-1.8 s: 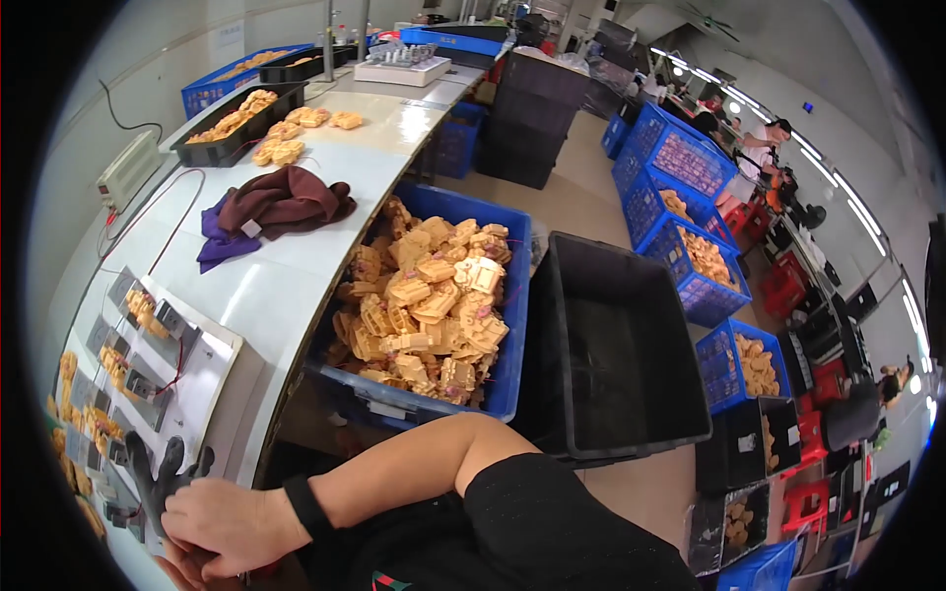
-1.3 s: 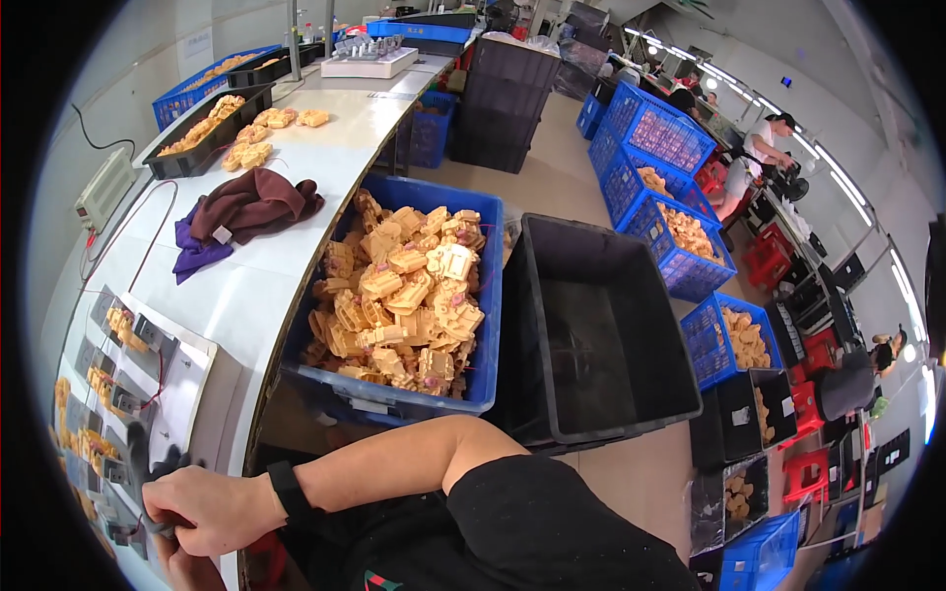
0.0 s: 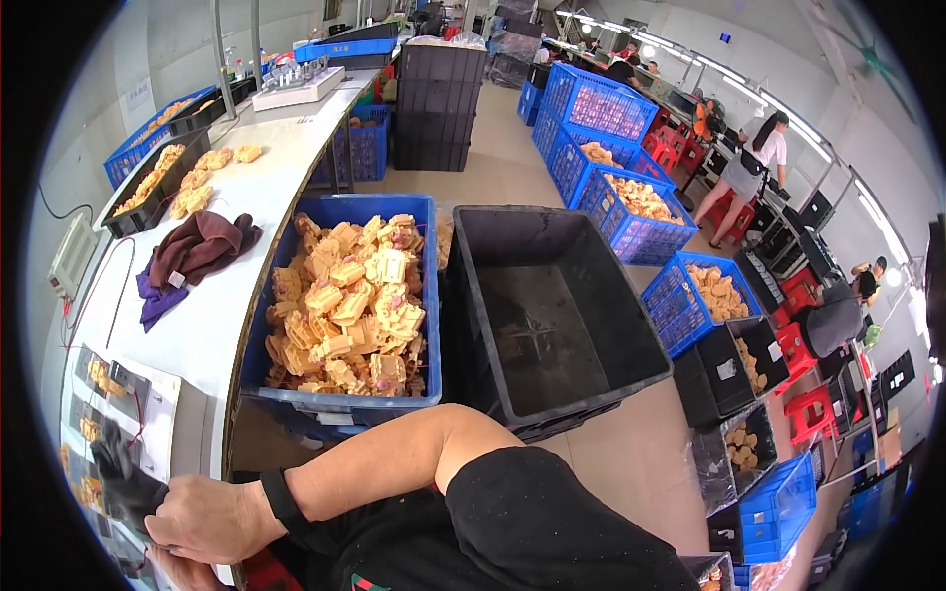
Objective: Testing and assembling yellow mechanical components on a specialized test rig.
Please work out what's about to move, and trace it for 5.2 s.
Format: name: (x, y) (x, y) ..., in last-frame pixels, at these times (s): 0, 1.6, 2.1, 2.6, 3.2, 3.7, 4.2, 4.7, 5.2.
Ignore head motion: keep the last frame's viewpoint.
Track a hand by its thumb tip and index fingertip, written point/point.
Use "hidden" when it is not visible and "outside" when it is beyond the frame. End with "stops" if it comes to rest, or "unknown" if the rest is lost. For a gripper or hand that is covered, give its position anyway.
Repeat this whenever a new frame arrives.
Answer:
left hand: (156, 528)/(157, 514) (125, 436)/(94, 406) unknown
right hand: (182, 551)/(185, 538) (150, 445)/(147, 401) (151, 446)/(152, 435) (158, 532)/(145, 520) (87, 454)/(75, 433) unknown

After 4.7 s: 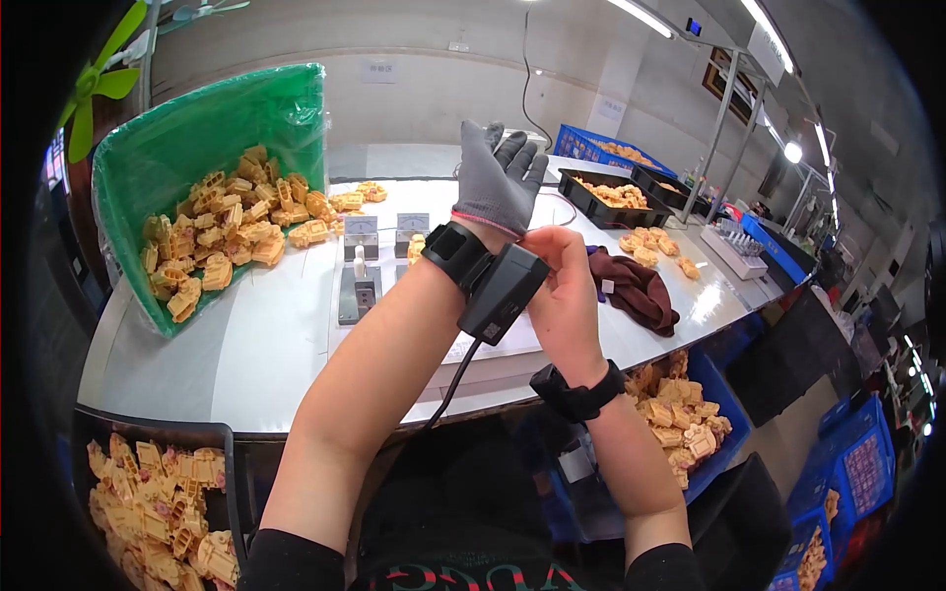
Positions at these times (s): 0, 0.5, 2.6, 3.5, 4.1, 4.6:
left hand: (470, 118)/(503, 126) (453, 121)/(485, 130) (444, 220)/(447, 198) (502, 277)/(539, 256) (406, 379)/(427, 362) (420, 425)/(440, 408)
right hand: (515, 261)/(525, 241) (488, 316)/(489, 288) (479, 320)/(492, 318) (502, 403)/(503, 392) (694, 435)/(697, 428) (884, 352)/(883, 356)

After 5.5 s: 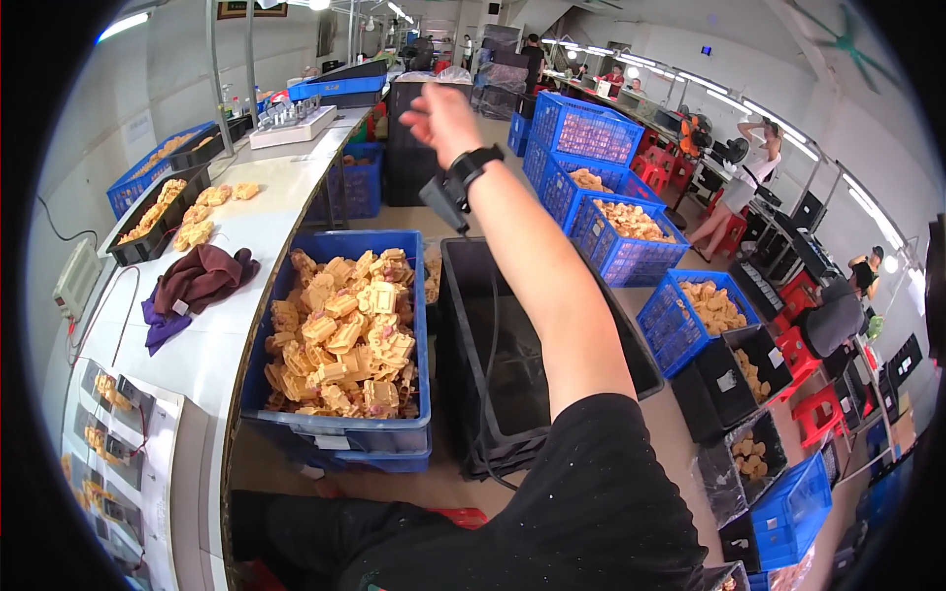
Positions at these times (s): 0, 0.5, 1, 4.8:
right hand: (423, 80)/(417, 90) (289, 165)/(276, 185) (652, 456)/(529, 575) (255, 532)/(271, 519)

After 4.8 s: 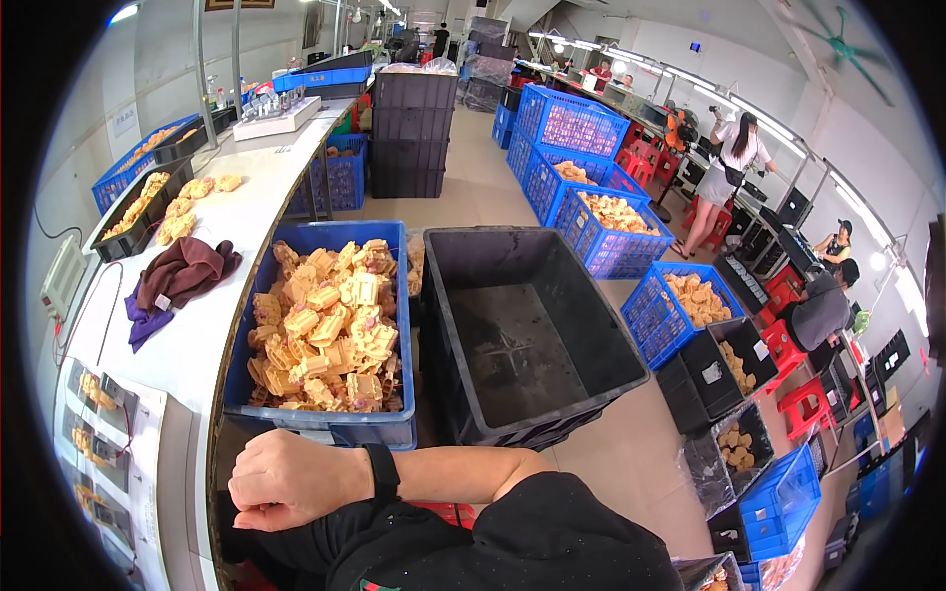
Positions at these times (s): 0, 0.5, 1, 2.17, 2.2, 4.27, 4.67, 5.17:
right hand: (245, 521)/(262, 507) (247, 519)/(264, 505) (247, 516)/(258, 499) (157, 416)/(148, 413) (157, 423)/(147, 420) (145, 467)/(135, 458) (140, 508)/(138, 502) (131, 500)/(130, 493)

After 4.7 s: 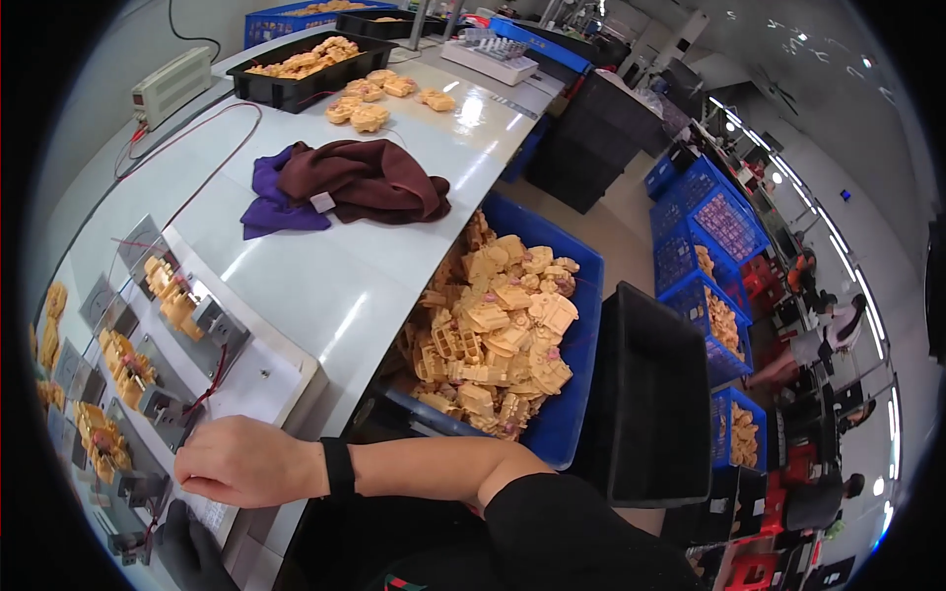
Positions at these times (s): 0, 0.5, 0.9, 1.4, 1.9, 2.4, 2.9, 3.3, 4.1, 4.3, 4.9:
left hand: (195, 525)/(177, 508) (188, 521)/(177, 517) (209, 524)/(197, 517) (212, 527)/(198, 514) (209, 540)/(190, 524) (191, 526)/(178, 514) (189, 521)/(175, 511) (179, 514)/(165, 505) unknown
right hand: (196, 486)/(197, 479) (189, 480)/(191, 473) (222, 458)/(211, 456) (228, 450)/(216, 444) (208, 471)/(196, 465) (190, 468)/(188, 461) (186, 467)/(192, 462) (177, 462)/(180, 457) (171, 443)/(172, 440) stops

